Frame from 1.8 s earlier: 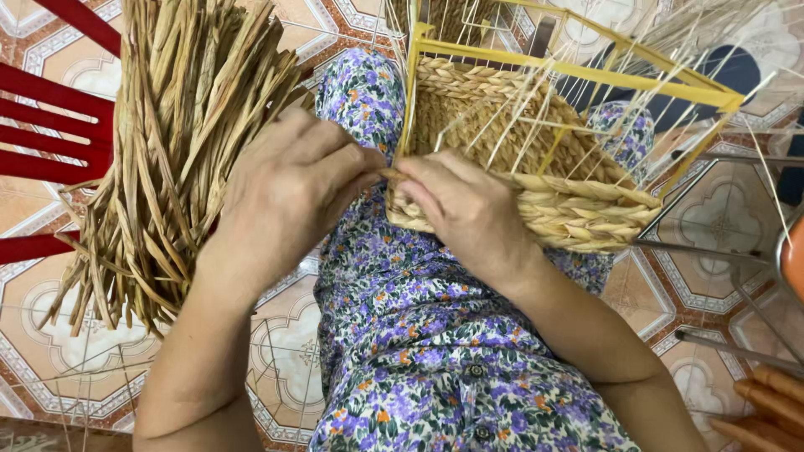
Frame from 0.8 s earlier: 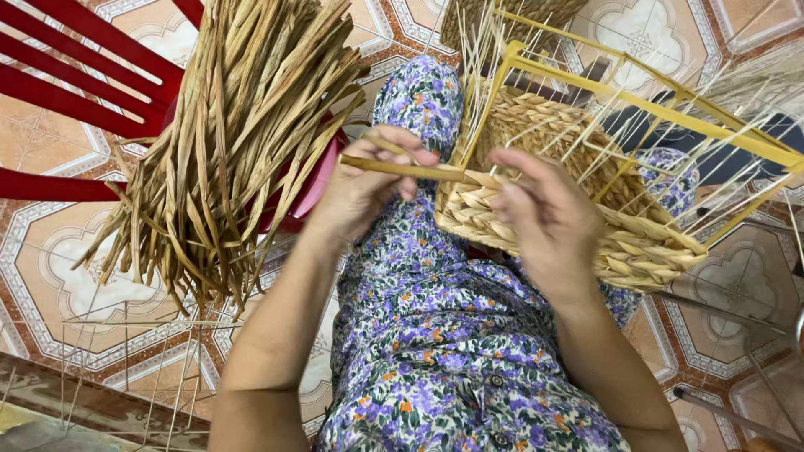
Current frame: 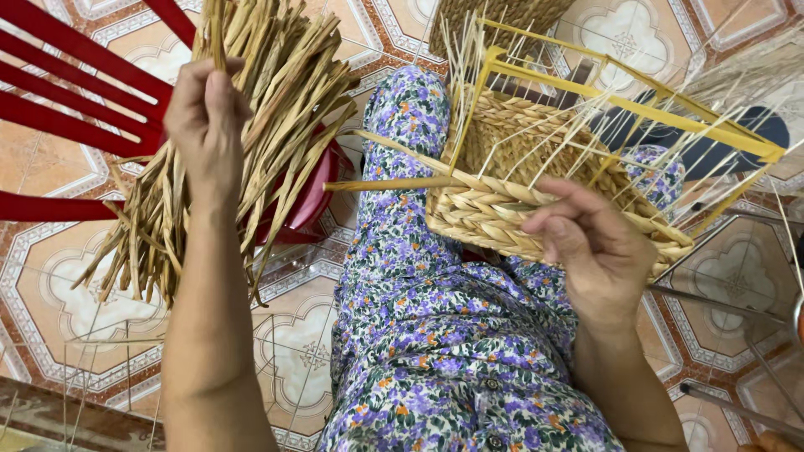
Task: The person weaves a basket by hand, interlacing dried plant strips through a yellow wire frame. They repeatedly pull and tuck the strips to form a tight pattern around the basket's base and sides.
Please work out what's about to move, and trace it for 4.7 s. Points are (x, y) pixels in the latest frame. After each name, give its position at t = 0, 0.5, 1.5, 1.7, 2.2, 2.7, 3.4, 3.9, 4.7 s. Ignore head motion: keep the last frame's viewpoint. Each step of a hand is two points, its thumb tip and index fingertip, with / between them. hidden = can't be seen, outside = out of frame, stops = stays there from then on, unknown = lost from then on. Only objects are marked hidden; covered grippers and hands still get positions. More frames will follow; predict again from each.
long pale dried plant strip: (219, 44) (409, 258) (306, 185) (309, 185) (322, 174) (391, 149) (360, 231) (429, 168) (390, 250)
short brown dried plant strip: (392, 185) (392, 185) (406, 186) (409, 188) (409, 199) (437, 200) (408, 196) (409, 200) (443, 161)
left hand: (224, 66)/(246, 67) (446, 294)/(464, 228) (430, 169)/(431, 151) (429, 167)/(429, 152) (437, 182)/(442, 167) (441, 236)/(445, 167) (438, 168)/(432, 164) (448, 172)/(444, 164) (437, 187)/(431, 171)
right hand: (551, 214)/(549, 176) (490, 272)/(493, 249) (467, 172)/(475, 159) (469, 171)/(478, 159) (474, 176)/(474, 159) (476, 180)/(474, 158) (472, 173)/(476, 152) (470, 172)/(475, 151) (474, 187)/(470, 162)

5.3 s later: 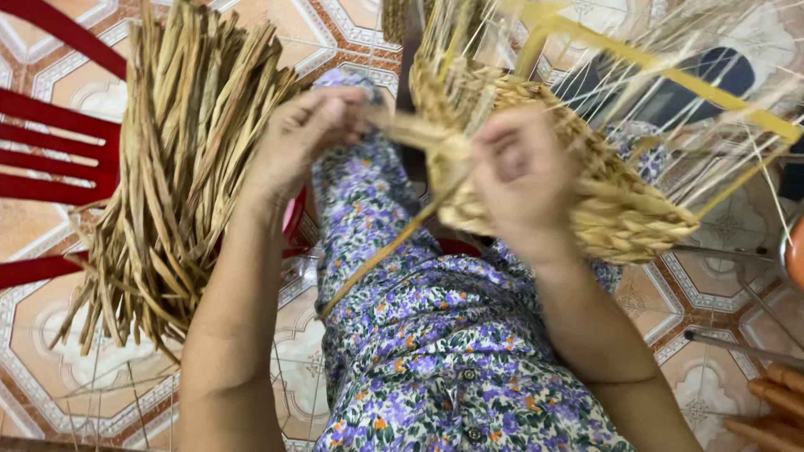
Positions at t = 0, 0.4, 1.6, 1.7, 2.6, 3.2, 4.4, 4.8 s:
woven basket with yellow wire frame: (572, 144) (533, 117) (494, 130) (499, 131) (492, 129) (508, 129) (498, 124) (497, 124)
long pale dried plant strip: (389, 247) (508, 339) (523, 267) (523, 271) (504, 188) (486, 109) (465, 114) (454, 224)
short brown dried plant strip: (408, 129) hidden (661, 149) hidden hidden hidden hidden hidden
left hand: (346, 113)/(362, 107) (322, 74)/(327, 55) (647, 177)/(634, 167) (659, 189)/(645, 184) (601, 197)/(605, 183) (634, 174)/(626, 147) (581, 175)/(587, 131) (591, 212)/(600, 175)
right hand: (491, 141)/(497, 136) (739, 192)/(770, 198) (653, 181)/(660, 162) (649, 178)/(648, 165) (633, 170)/(636, 161) (606, 170)/(605, 174) (606, 180)/(600, 178) (606, 171)/(610, 162)

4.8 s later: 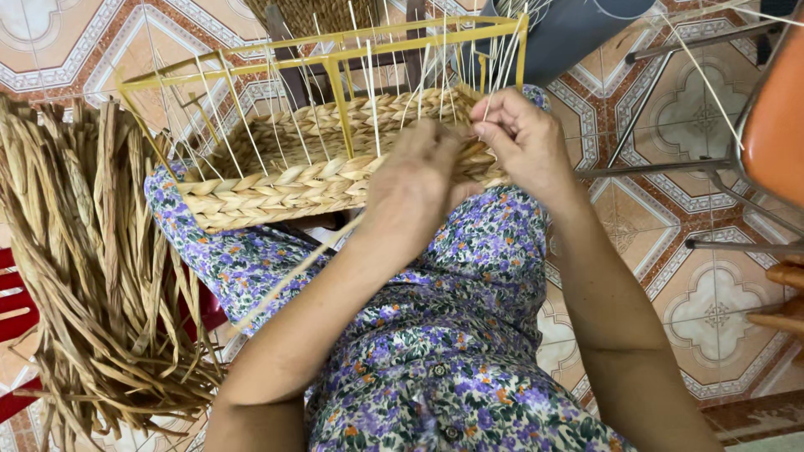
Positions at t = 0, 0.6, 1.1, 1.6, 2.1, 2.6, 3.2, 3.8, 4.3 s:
woven basket with yellow wire frame: (342, 128) (338, 132) (342, 132) (343, 135) (366, 139) (356, 143) (333, 133) (350, 129) (351, 125)
long pale dried plant strip: (333, 241) (375, 243) (404, 244) (398, 265) (398, 265) (398, 265) (398, 265) (398, 265) (407, 252)
long orange-brown dried plant strip: hidden hidden hidden hidden hidden (52, 159) (304, 215) (285, 195) (308, 214)
short brown dried plant strip: hidden (459, 123) (438, 142) hidden hidden hidden hidden (471, 143) hidden
left hand: (460, 180)/(452, 142) (442, 133)/(448, 135) (441, 149)/(428, 141) (343, 151)/(345, 137) (100, 220)/(102, 222) (55, 186)/(65, 177) (357, 206)/(358, 170) (438, 149)/(441, 134) (465, 141)/(462, 135)
right hand: (480, 127)/(479, 117) (466, 128)/(463, 127) (455, 141)/(442, 133) (477, 136)/(470, 114) (547, 148)/(546, 143) (543, 153)/(536, 146) (468, 178)/(474, 169) (506, 129)/(501, 108) (502, 139)/(505, 141)

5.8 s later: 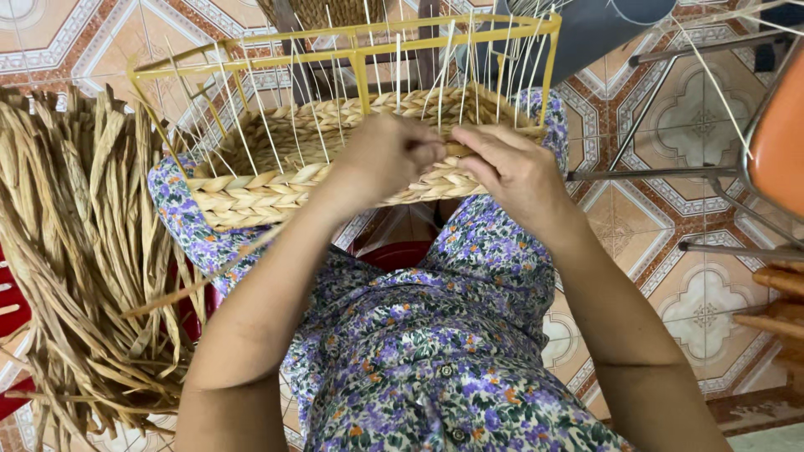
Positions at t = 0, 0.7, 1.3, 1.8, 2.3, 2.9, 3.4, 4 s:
long pale dried plant strip: hidden hidden (301, 168) (286, 171) (289, 167) (289, 267) (269, 199) hidden
long orange-brown dried plant strip: (283, 229) (302, 264) (305, 241) (307, 224) (229, 33) (252, 140) (269, 219) (279, 222)
left hand: (441, 146)/(448, 148) (466, 124)/(464, 130) (434, 178)/(417, 165) (427, 158)/(422, 148) (428, 134)/(435, 138) (383, 161)/(367, 130) (373, 173)/(387, 150) (424, 107)/(416, 124)
right hand: (458, 162)/(457, 136) (480, 123)/(478, 120) (462, 123)/(465, 121) (485, 100)/(479, 109) (449, 126)/(449, 124) (434, 137)/(433, 141) (428, 137)/(425, 132) (441, 128)/(433, 122)

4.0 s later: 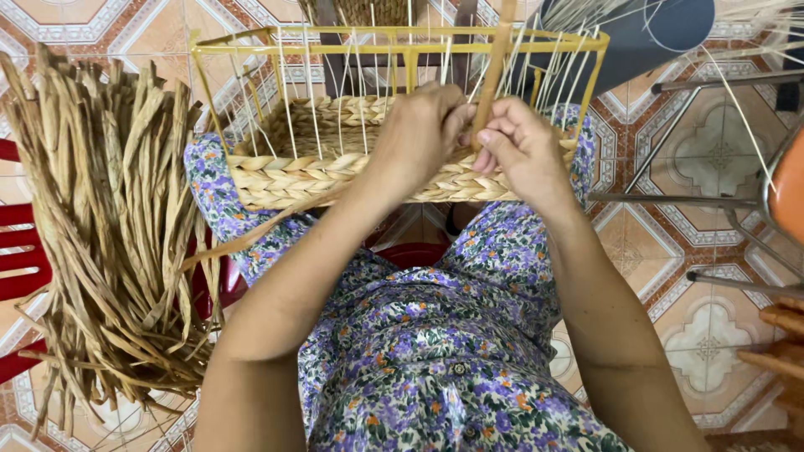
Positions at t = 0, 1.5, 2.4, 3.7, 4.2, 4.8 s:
woven basket with yellow wire frame: (402, 121) (405, 121) (416, 116) (418, 120) (416, 122) (438, 127)
long pale dried plant strip: hidden (313, 184) hidden hidden (358, 171) hidden
long orange-brown dried plant strip: (314, 203) (415, 32) (313, 144) (353, 213) (353, 213) (371, 218)
left hand: (469, 105)/(458, 121) (444, 125)/(455, 112) (404, 161)/(414, 148) (360, 127)/(374, 117) (280, 184)/(240, 155) (399, 226)/(388, 175)
right hand: (482, 127)/(474, 121) (468, 125)/(461, 122) (470, 121)/(459, 125) (510, 130)/(497, 121) (593, 123)/(577, 108) (615, 134)/(628, 104)

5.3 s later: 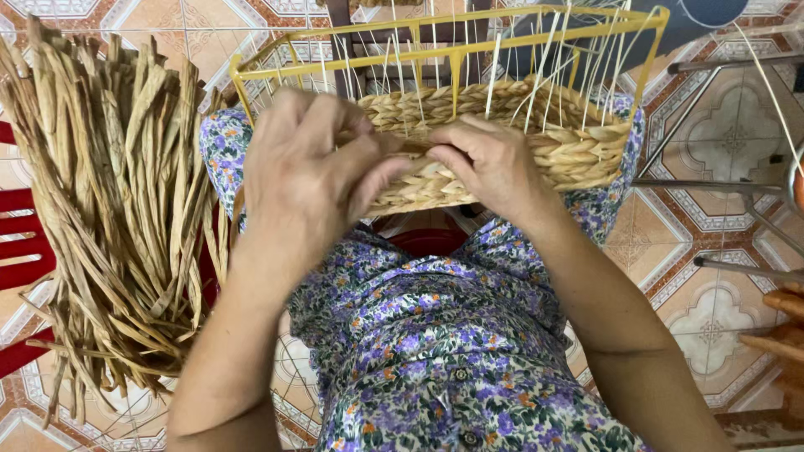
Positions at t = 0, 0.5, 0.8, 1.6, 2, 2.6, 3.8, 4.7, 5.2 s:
long orange-brown dried plant strip: (308, 138) (236, 121) (304, 193) (292, 237) (292, 231) (300, 109) hidden (335, 237) (329, 251)
left hand: (408, 171)/(388, 151) (427, 150)/(433, 153) (391, 198)/(403, 149) (411, 159)/(408, 154) (376, 189)/(380, 157) (376, 132)/(377, 134) (328, 162)/(316, 165) (326, 179)/(321, 182) (94, 172)/(84, 184)
right hand: (428, 147)/(432, 141) (447, 133)/(441, 136) (447, 138)/(435, 134) (420, 137)/(417, 139) (408, 148)/(404, 146) (411, 139)/(407, 133) (367, 154)/(366, 151) (370, 153)/(368, 146) (425, 147)/(413, 137)

